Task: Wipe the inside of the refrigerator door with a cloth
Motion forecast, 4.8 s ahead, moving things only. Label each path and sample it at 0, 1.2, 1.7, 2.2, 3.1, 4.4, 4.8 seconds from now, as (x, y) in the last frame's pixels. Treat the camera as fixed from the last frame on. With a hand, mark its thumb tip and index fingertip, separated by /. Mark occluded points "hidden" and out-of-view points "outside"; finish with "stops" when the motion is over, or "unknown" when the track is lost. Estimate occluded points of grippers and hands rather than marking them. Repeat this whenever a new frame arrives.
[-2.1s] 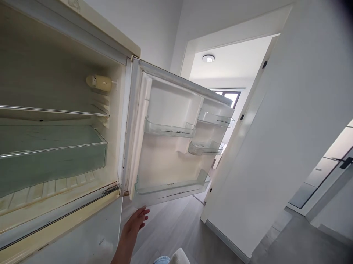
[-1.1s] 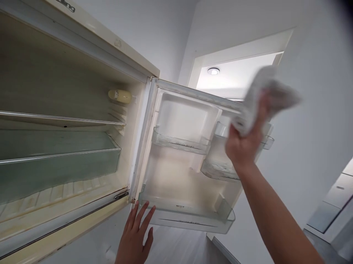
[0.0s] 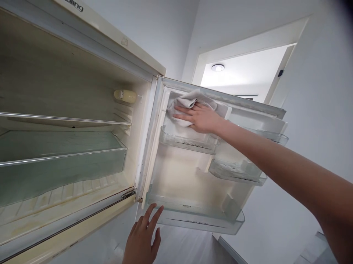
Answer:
white cleaning cloth: (189, 107) (174, 135) hidden hidden (189, 142) (163, 179) (162, 157)
right hand: (187, 126)/(173, 117) (177, 131)/(184, 140) unknown

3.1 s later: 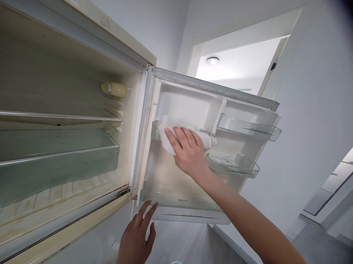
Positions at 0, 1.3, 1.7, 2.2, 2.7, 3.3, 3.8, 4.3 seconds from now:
white cleaning cloth: (182, 137) (157, 176) (154, 153) (174, 153) (197, 164) (288, 98) (238, 111) (325, 71)
right hand: (177, 148)/(164, 131) (173, 159)/(166, 165) (170, 147)/(168, 141) (187, 151)/(186, 134) (209, 160)/(208, 147) (282, 109)/(279, 100) (233, 112)/(235, 116) (311, 90)/(310, 75)

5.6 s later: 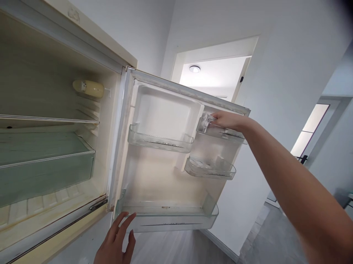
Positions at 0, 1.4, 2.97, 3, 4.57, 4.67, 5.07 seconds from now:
white cleaning cloth: (207, 122) (212, 116) (250, 133) (251, 132) hidden hidden (206, 140)
right hand: (205, 127)/(211, 128) (212, 119)/(224, 123) (251, 137)/(251, 130) (249, 137)/(252, 129) unknown

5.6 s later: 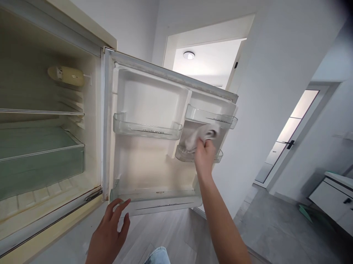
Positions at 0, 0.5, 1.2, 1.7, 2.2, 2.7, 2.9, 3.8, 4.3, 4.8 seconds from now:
white cleaning cloth: (202, 136) (187, 136) (188, 151) (238, 156) (192, 142) (207, 140) (200, 142) (232, 148) (217, 157) (294, 143)
refrigerator door with clear shelves: (167, 137) (169, 138) (171, 139) (173, 141) (175, 140) (170, 137) (171, 137) (175, 140) stops
left hand: (126, 214)/(128, 203) (125, 214)/(128, 202) (124, 216)/(127, 201) (121, 217)/(124, 204) (120, 218)/(123, 206) (124, 216)/(127, 203) (124, 217)/(127, 204) (123, 219)/(123, 204) (121, 219)/(123, 204) (120, 219)/(123, 204)
right hand: (200, 139)/(198, 143) (186, 141)/(190, 145) (192, 152)/(186, 150) (255, 155)/(252, 148) (197, 151)/(182, 139) (217, 145)/(206, 137) (206, 146)/(199, 142) (241, 142)/(237, 145) (227, 156)/(221, 152) (291, 167)/(335, 151)

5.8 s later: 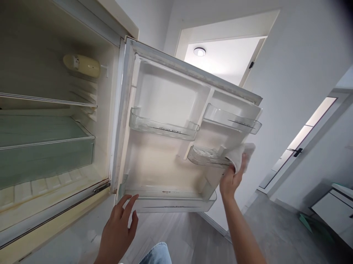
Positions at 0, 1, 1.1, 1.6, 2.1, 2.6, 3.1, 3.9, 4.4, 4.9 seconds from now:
white cleaning cloth: (239, 155) (180, 168) (179, 175) (183, 166) (212, 172) (184, 176) (143, 143) (142, 173) (148, 168) (159, 146)
refrigerator door with clear shelves: (184, 134) (180, 135) (181, 136) (180, 134) (181, 135) (182, 136) (186, 138) stops
right hand: (234, 166)/(246, 155) (183, 176)/(179, 164) (191, 178)/(186, 171) (191, 166)/(193, 156) (220, 170)/(224, 156) (194, 173)/(194, 168) (139, 152)/(137, 134) (148, 183)/(133, 177) (148, 184)/(138, 171) (157, 158)/(151, 141)

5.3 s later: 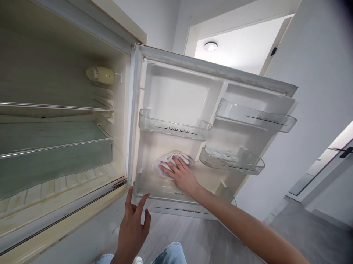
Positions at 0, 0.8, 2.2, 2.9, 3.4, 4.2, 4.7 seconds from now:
white cleaning cloth: (173, 164) (164, 165) (202, 176) (216, 177) (209, 181) (156, 179) (158, 191)
refrigerator door with clear shelves: (200, 137) (196, 137) (194, 134) (194, 134) (195, 134) (195, 134) hidden
left hand: (146, 209)/(149, 196) (139, 194)/(131, 193) (144, 186)/(135, 185) stops
right hand: (172, 176)/(161, 165) (169, 174)/(156, 167) (212, 181)/(198, 179) (222, 182)/(216, 178) (208, 183)/(206, 186) (157, 179)/(153, 181) (161, 193)/(163, 198)

